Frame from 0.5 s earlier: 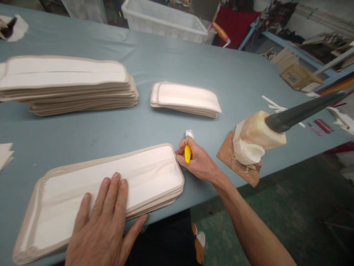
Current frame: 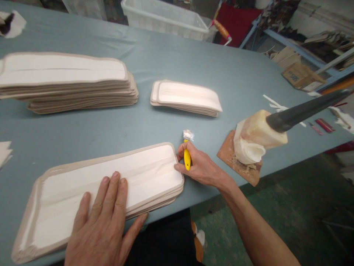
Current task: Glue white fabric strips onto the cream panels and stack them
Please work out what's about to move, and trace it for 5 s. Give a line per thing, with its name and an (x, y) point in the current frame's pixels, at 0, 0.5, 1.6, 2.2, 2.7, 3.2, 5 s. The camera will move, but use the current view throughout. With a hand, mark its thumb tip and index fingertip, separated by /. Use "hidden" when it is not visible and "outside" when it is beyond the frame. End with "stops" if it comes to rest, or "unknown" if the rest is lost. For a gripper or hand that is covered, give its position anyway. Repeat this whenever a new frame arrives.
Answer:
yellow-handled glue brush: (187, 151) (188, 151) (186, 145) (182, 146) (169, 160) (158, 192) (206, 175)
right hand: (179, 166)/(180, 157) (181, 165)/(180, 156) (172, 157)/(177, 148) (157, 166)/(171, 148) (144, 174)/(156, 161) (142, 202)/(141, 198) (185, 174)/(191, 171)

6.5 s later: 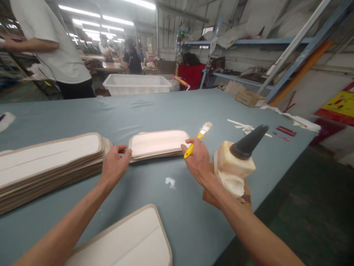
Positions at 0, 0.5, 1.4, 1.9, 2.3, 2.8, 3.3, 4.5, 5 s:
yellow-handled glue brush: (197, 140) (218, 212) outside outside outside (157, 254) (148, 265) (143, 246) (177, 220)
left hand: (131, 150)/(127, 149) outside outside outside outside unknown
right hand: (183, 146)/(186, 144) (226, 204)/(211, 197) outside outside outside (143, 252)/(153, 257) (127, 252)/(144, 260) (133, 231)/(140, 247) (169, 211)/(175, 224)

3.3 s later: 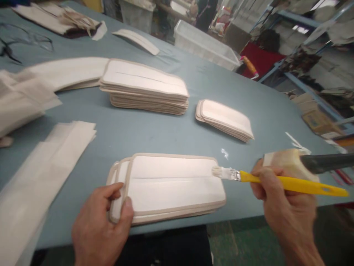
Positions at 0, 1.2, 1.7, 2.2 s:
yellow-handled glue brush: (274, 182) (229, 173) (250, 174) (231, 180)
right hand: (247, 168)/(243, 180) (225, 162)/(221, 174) (247, 165)/(244, 176) (215, 169)/(214, 184)

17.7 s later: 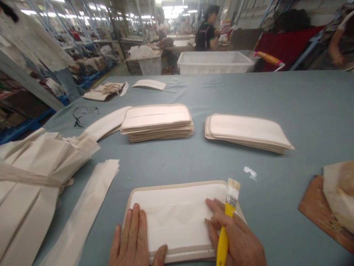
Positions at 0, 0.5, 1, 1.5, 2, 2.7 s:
yellow-handled glue brush: (227, 222) (226, 225) (228, 224) (229, 238) (205, 231) (214, 239)
left hand: (155, 244)/(142, 215) (177, 260)/(171, 224) (162, 244)/(149, 208) (179, 258)/(168, 217) (176, 254)/(167, 217) (185, 263)/(165, 217)
right hand: (210, 223)/(209, 219) (211, 221)/(211, 225) (212, 220)/(212, 224) (208, 230)/(207, 239) (189, 244)/(191, 233) (197, 262)/(198, 248)

